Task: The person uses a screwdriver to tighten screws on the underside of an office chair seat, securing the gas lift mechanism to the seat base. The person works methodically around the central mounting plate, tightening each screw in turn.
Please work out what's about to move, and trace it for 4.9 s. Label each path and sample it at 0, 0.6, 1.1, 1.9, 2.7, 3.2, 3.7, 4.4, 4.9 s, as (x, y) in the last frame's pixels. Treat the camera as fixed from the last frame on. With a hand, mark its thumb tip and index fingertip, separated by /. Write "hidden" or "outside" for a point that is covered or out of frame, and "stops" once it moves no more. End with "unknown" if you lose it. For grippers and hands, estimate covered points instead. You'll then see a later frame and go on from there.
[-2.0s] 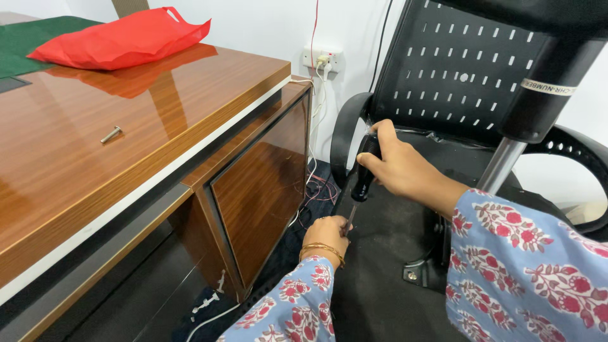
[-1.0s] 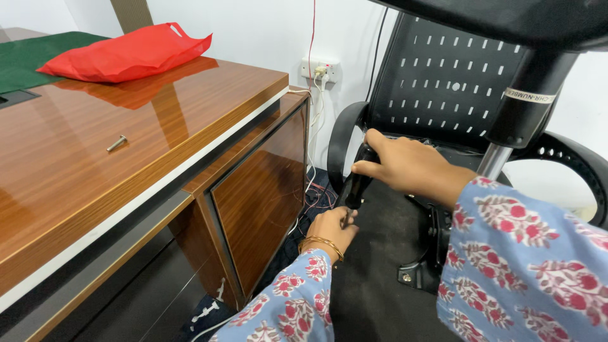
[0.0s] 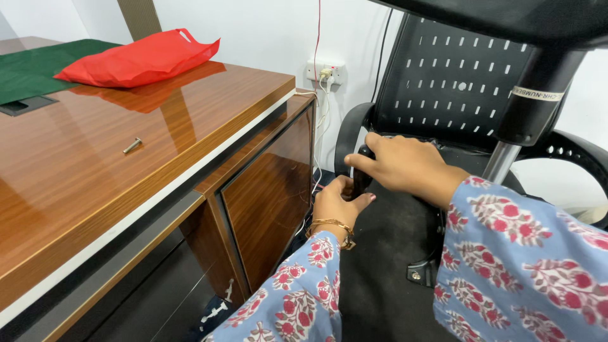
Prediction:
black-handled screwdriver: (359, 183) (361, 188) (362, 181) (377, 182) (365, 181) (375, 183) (371, 186) stops
left hand: (373, 197)/(357, 189) (372, 200)/(357, 188) (374, 198)/(360, 182) (384, 201)/(366, 189) (377, 194)/(364, 179) (381, 195)/(370, 183) (377, 201)/(366, 184) (373, 202)/(365, 186) (373, 206)/(365, 191)
right hand: (351, 160)/(375, 153) (354, 168)/(373, 155) (357, 162)/(377, 143) (369, 158)/(395, 153) (366, 164)/(362, 140) (365, 162)/(371, 139) (364, 165)/(373, 142) (363, 162)/(360, 146) (361, 170)/(361, 150)

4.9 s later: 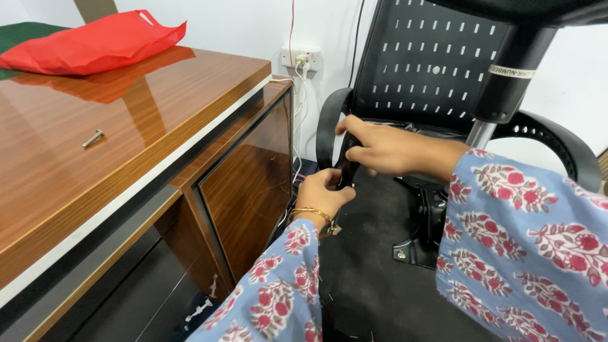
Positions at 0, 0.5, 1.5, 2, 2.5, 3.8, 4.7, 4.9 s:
black-handled screwdriver: (347, 169) (343, 173) (380, 182) (377, 185) (377, 185) (380, 188) (360, 192) (358, 185)
left hand: (354, 190)/(345, 175) (351, 190)/(346, 180) (329, 224)/(321, 208) (330, 220)/(328, 215) (331, 221)/(326, 212) (332, 222)/(330, 217) (328, 220)/(328, 211) (326, 221)/(325, 208)
right hand: (341, 153)/(340, 134) (341, 162)/(350, 141) (396, 155)/(409, 163) (397, 155)/(407, 162) (396, 158)/(409, 162) (399, 159)/(410, 164) (371, 190)/(367, 165) (369, 172)/(369, 153)

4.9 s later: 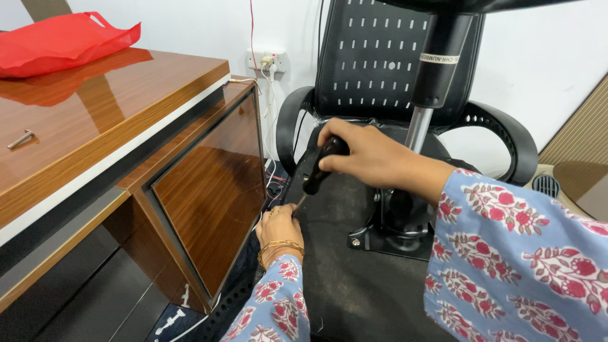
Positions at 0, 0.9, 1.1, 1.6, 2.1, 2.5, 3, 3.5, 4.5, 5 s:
left hand: (295, 220)/(294, 207) (298, 220)/(296, 216) (298, 220)/(296, 216) (298, 221)/(296, 215) (296, 220)/(295, 216) (298, 221)/(296, 217) (300, 216)/(296, 206) (304, 210)/(299, 206) stops
right hand: (323, 164)/(324, 147) (319, 155)/(327, 143) (316, 155)/(325, 141) (309, 162)/(320, 149) (318, 151)/(331, 139) (316, 161)/(328, 144) (306, 156)/(332, 148) (311, 162)/(323, 150) (305, 157)/(307, 136) (307, 152)/(303, 126)

